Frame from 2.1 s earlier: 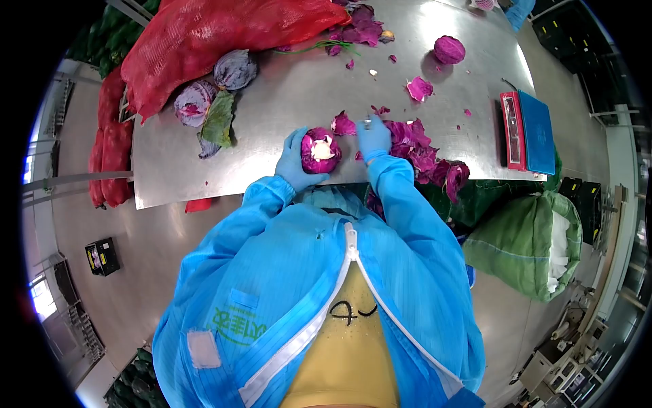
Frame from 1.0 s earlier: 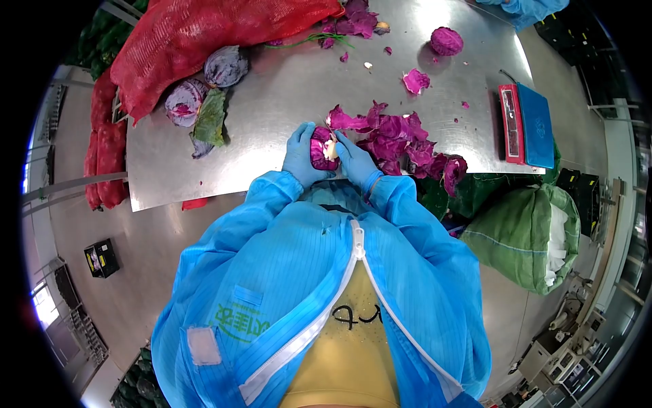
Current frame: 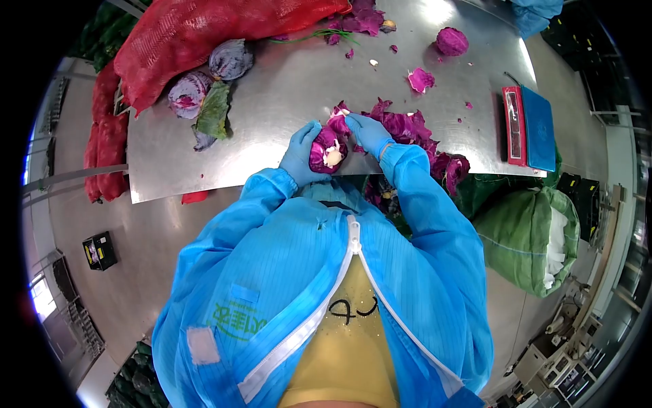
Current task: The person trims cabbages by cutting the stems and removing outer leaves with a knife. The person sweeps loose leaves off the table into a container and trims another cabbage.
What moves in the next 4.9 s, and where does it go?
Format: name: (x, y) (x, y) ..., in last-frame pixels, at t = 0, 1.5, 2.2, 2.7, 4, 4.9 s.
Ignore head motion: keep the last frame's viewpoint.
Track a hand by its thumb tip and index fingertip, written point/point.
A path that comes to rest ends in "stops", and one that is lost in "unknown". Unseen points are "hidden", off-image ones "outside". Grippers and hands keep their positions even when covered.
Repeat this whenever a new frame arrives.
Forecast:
purple cabbage with white stem: (327, 152) (315, 143) (321, 142) (322, 141) (305, 138) (290, 137)
small steel knife: (336, 112) (321, 132) (330, 133) (325, 123) (373, 124) (379, 121)
left hand: (329, 175)/(319, 125) (322, 171)/(304, 119) (328, 169)/(306, 117) (329, 166)/(307, 117) (318, 158)/(288, 120) (292, 143)/(274, 131)
right hand: (344, 119)/(346, 112) (330, 151)/(336, 129) (332, 146)/(341, 129) (334, 140)/(342, 127) (353, 138)/(353, 134) (363, 133)/(380, 120)

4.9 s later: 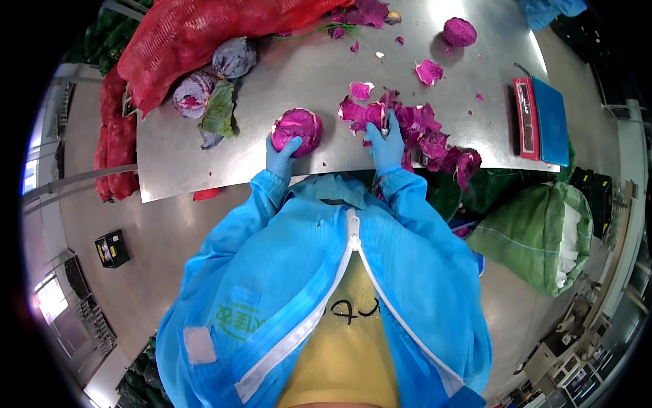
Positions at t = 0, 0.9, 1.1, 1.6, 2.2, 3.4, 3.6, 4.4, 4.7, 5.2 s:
purple cabbage with white stem: (296, 133) (312, 136) (311, 136) (307, 133) (307, 139) (317, 140) (319, 139) (313, 137) (308, 137) (308, 140)
small steel knife: (386, 114) (337, 112) (346, 117) (343, 119) (334, 115) (376, 104) (356, 115) (351, 85) (342, 119) (307, 122)
left hand: (298, 139)/(280, 127) (321, 155)/(293, 120) (320, 155)/(293, 121) (311, 146)/(288, 121) (285, 143)/(305, 130) (309, 152)/(310, 120) (314, 157)/(314, 118) (320, 152)/(297, 119) (311, 154)/(292, 117) (310, 160)/(298, 118)
right hand: (371, 127)/(388, 114) (338, 132)/(346, 132) (338, 129)/(343, 128) (337, 138)/(344, 130) (326, 145)/(340, 124) (362, 129)/(379, 113) (346, 141)/(358, 119) (360, 111)/(365, 104) (330, 128)/(341, 105) (324, 134)/(330, 130)

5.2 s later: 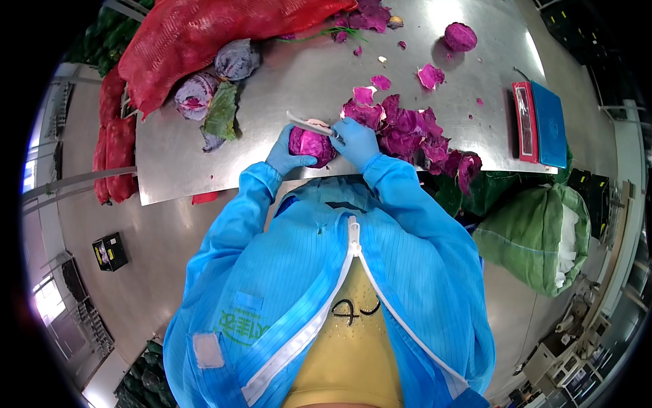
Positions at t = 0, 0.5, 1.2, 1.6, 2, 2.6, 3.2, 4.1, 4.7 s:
small steel knife: (312, 125) (340, 125) (325, 137) (321, 140) (319, 136) (348, 124) (324, 119) (306, 126) (321, 134)
left hand: (314, 163)/(302, 121) (311, 165)/(293, 121) (321, 167)/(289, 122) (319, 167)/(288, 123) (316, 166)/(291, 121) (323, 170)/(302, 119) (315, 167)/(292, 116) (310, 168)/(290, 127) (314, 172)/(293, 125)
right hand: (328, 138)/(335, 134) (328, 141)/(335, 132) (336, 159)/(344, 153) (335, 159)/(343, 155) (335, 155)/(342, 150) (344, 133)/(343, 122) (315, 155)/(328, 125) (320, 142)/(318, 123) (322, 145)/(320, 122)

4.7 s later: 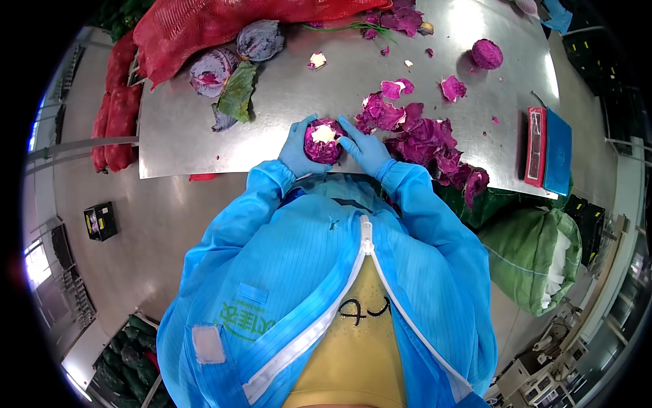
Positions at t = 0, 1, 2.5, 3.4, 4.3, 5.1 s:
purple cabbage with white stem: (324, 141) (333, 136) (319, 151) (340, 146) (323, 144) (328, 130)
small steel knife: (340, 130) hidden (338, 108) (363, 124) (393, 112) (337, 140)
left hand: (328, 168)/(312, 116) (337, 165)/(318, 116) (326, 182)/(306, 125) (343, 171)/(330, 124) (332, 168)/(307, 122) (337, 153)/(313, 111)
right hand: (341, 141)/(341, 117) (346, 132)/(349, 116) (344, 128)/(355, 128) (352, 139)/(351, 125) (381, 126)/(393, 117) (344, 155)/(352, 143)

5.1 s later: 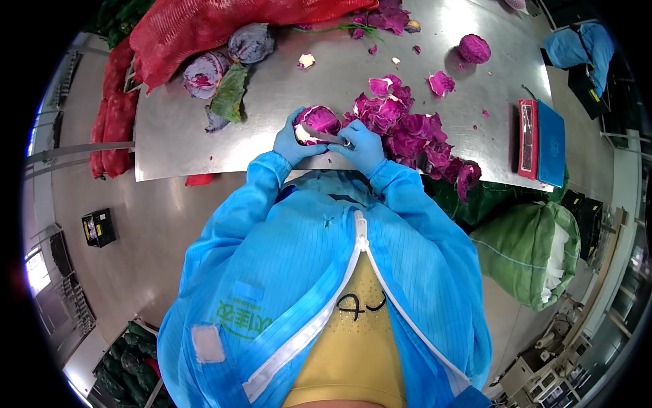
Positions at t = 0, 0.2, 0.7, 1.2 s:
small steel knife: (325, 136) (320, 163) (352, 126) (363, 118)
left hand: (325, 150)/(302, 109) (331, 153)/(308, 110) (322, 140)/(298, 109) (316, 137)/(292, 115)
right hand: (332, 150)/(340, 139) (339, 162)/(343, 155) (335, 131)/(351, 115) (356, 122)/(363, 115)

